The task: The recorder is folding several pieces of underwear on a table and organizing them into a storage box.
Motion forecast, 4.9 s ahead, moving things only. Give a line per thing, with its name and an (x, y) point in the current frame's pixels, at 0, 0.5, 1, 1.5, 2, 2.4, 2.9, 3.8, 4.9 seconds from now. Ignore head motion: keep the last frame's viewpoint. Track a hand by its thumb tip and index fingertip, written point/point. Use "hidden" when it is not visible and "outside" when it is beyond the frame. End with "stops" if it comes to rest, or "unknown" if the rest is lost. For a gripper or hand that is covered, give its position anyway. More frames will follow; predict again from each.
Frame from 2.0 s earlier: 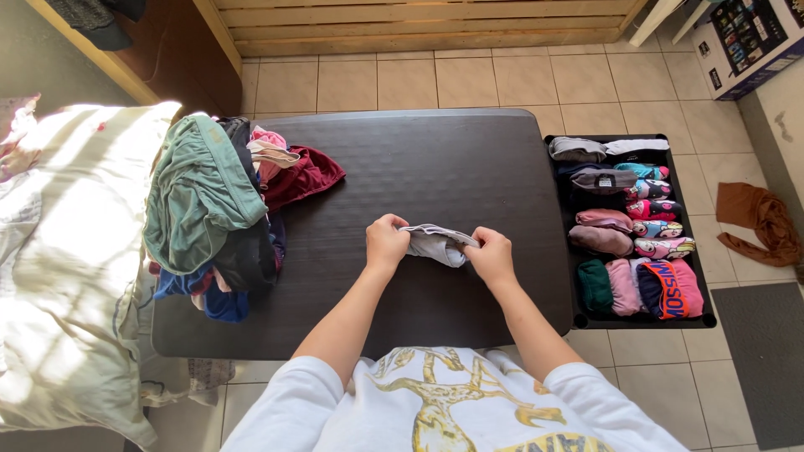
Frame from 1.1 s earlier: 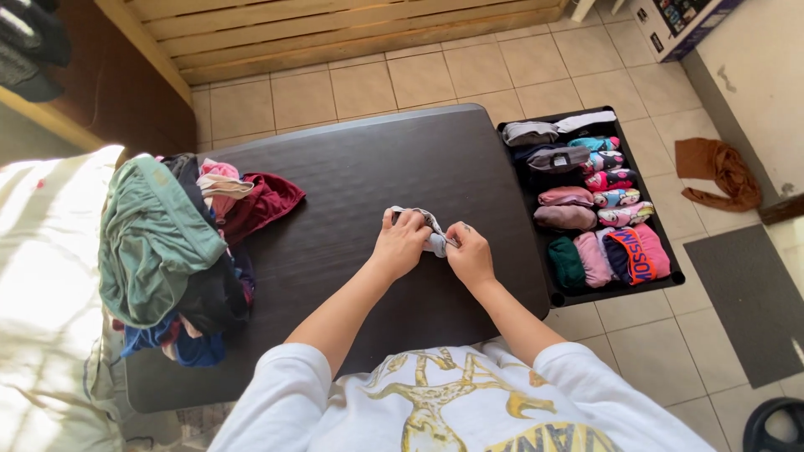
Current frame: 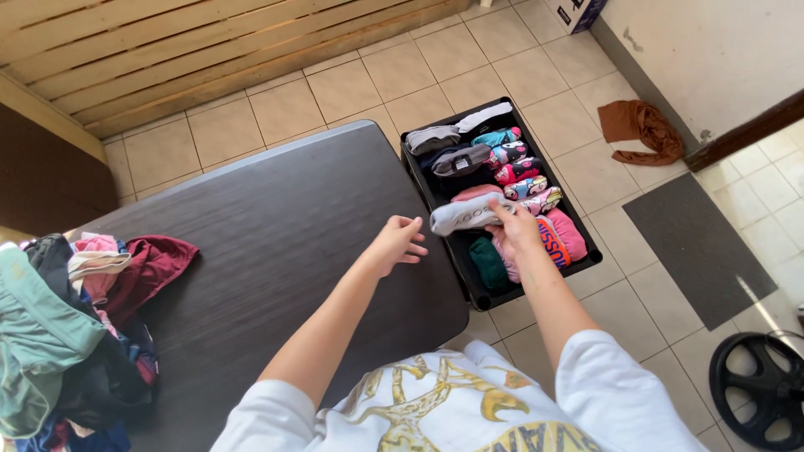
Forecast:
grey underwear with lettered waistband: (467, 213) (473, 183) (475, 190) stops
sage green underwear: (38, 345) (38, 345) (38, 345) (3, 345) (69, 323) (248, 282) (248, 228) (293, 264) (304, 259)
left hand: (419, 218)/(416, 227) (307, 243)/(304, 243) (241, 276)/(237, 276) (44, 366)/(23, 365) (105, 301)/(84, 290) (80, 282)/(62, 266) (137, 317)/(116, 304) (273, 343)/(271, 322) (271, 288)/(259, 281)
right hand: (491, 201)/(489, 201) (488, 182)/(520, 173) (343, 249)/(331, 246) (249, 302)/(239, 301) (190, 312)/(175, 257) (280, 266)/(264, 253) (311, 241)/(298, 239) (319, 321)/(297, 308) (302, 279)/(290, 257)

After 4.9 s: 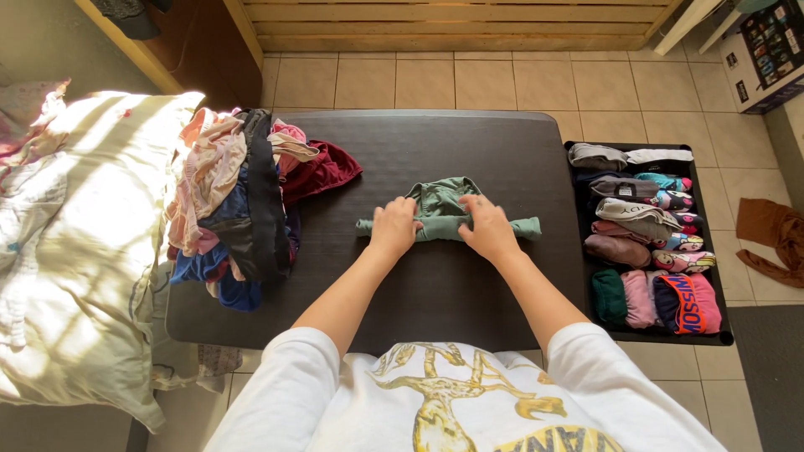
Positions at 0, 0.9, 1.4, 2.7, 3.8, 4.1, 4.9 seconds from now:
sage green underwear: (445, 213) (462, 207) (464, 208) (434, 211) (456, 221) (449, 209) (470, 224)
left hand: (423, 224)/(415, 213) (441, 213)/(433, 209) (451, 243)/(458, 220) (425, 221)/(429, 219) (434, 219)/(444, 213) (425, 200)/(436, 197) (449, 182)/(469, 208)
right hand: (462, 226)/(460, 203) (453, 246)/(434, 234) (520, 222)/(526, 207) (446, 226)/(441, 210) (485, 195)/(474, 190) (470, 201)/(461, 185) (489, 172)/(479, 186)

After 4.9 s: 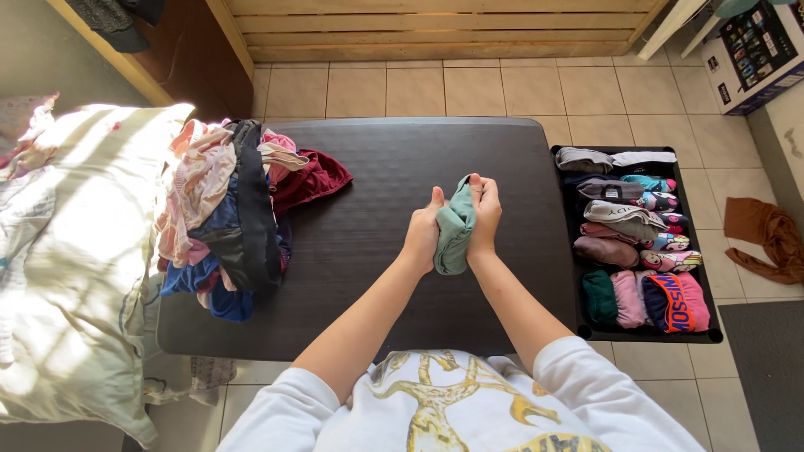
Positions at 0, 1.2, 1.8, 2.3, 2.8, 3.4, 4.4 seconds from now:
sage green underwear: (455, 226) (440, 198) (428, 209) (440, 196) (434, 196) (449, 219) (438, 197)
left hand: (433, 185)/(453, 210) (457, 203)/(436, 180) (429, 208)/(423, 190) (436, 207)/(426, 184) (427, 207)/(416, 183) (449, 226)/(447, 199) (420, 183)/(407, 192)
right hand: (472, 174)/(463, 188) (479, 170)/(461, 181) (439, 210)/(431, 200) (455, 197)/(454, 198) (424, 214)/(434, 200) (454, 210)/(455, 193) (439, 220)/(458, 200)

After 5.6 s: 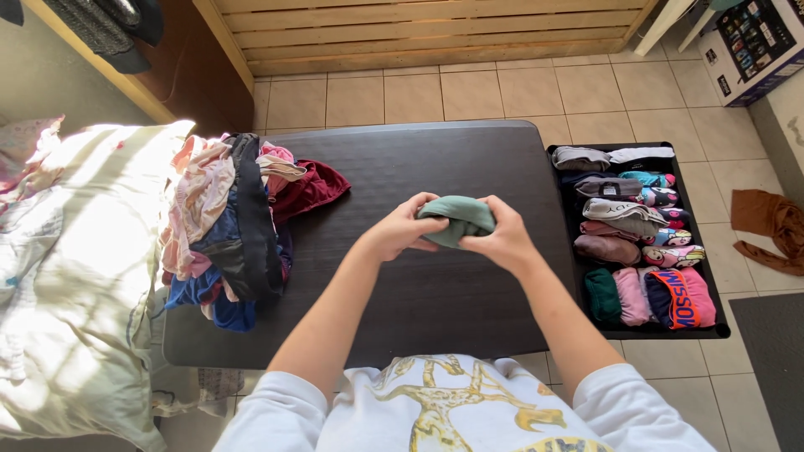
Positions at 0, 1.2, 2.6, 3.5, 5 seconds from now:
sage green underwear: (456, 217) (445, 201) (479, 216) (566, 216) (628, 256)
left hand: (437, 214)/(441, 201) (450, 221)/(437, 189) (494, 220)/(481, 193) (579, 213)/(584, 198) (627, 275)/(640, 270)
right hand: (460, 239)/(468, 207) (460, 213)/(455, 203) (508, 222)/(512, 211) (602, 235)/(610, 234) (663, 251)/(668, 239)

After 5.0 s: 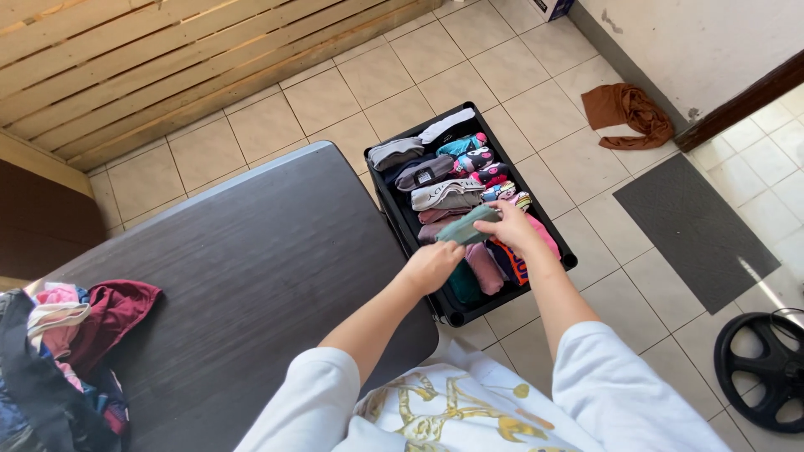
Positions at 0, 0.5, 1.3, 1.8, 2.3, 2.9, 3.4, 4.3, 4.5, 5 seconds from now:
sage green underwear: (467, 227) (457, 237) (454, 247) stops
light pink underwear: outside outside outside outside outside (117, 391) (174, 305) (212, 286) (191, 268) (238, 303)
left hand: (451, 260)/(459, 251) (449, 267)/(447, 263) (56, 386)/(14, 395) outside outside (84, 333)/(59, 317) (173, 326)/(132, 314) (81, 288)/(89, 273) (58, 273)/(66, 260) (173, 385)/(172, 375)
right hand: (476, 221)/(481, 204) (464, 224)/(458, 201) (169, 350)/(150, 348) (115, 376)/(99, 368) (64, 359)/(38, 325) (117, 334)/(107, 316) (193, 249)/(185, 252) (299, 237)/(276, 242) (277, 198)/(268, 194) (323, 306)/(316, 298)

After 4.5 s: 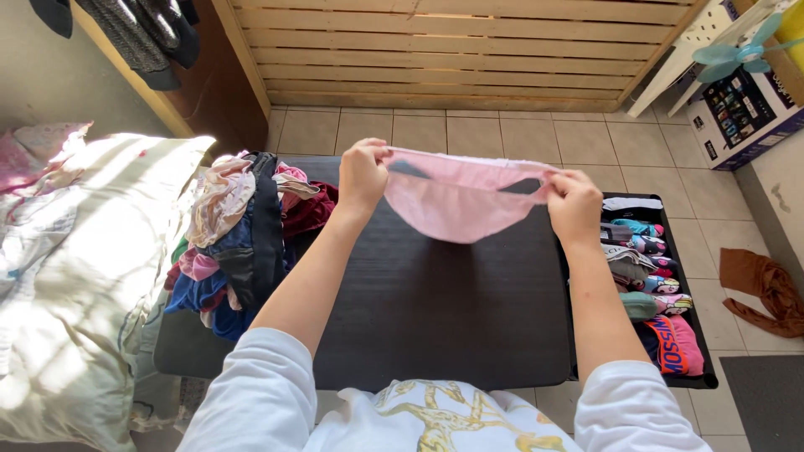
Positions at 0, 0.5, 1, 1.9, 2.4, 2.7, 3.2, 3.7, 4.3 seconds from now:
light pink underwear: (460, 201) (440, 248) (440, 248) (439, 243) (439, 237) (440, 235) (439, 236) (437, 231) (437, 227)
left hand: (381, 157)/(390, 151) (371, 281)/(375, 274) (369, 286)/(376, 277) (398, 283)/(401, 278) (401, 258)/(406, 251) (409, 268)/(412, 260) (408, 252)/(414, 245) (415, 248)/(415, 245) (417, 258)/(412, 247)
right hand: (549, 184)/(547, 178) (508, 288)/(506, 278) (512, 298)/(504, 284) (464, 287)/(458, 275) (466, 257)/(463, 248) (462, 266)/(457, 257) (461, 255)/(460, 251) (460, 245)/(458, 234) (448, 259)/(447, 246)

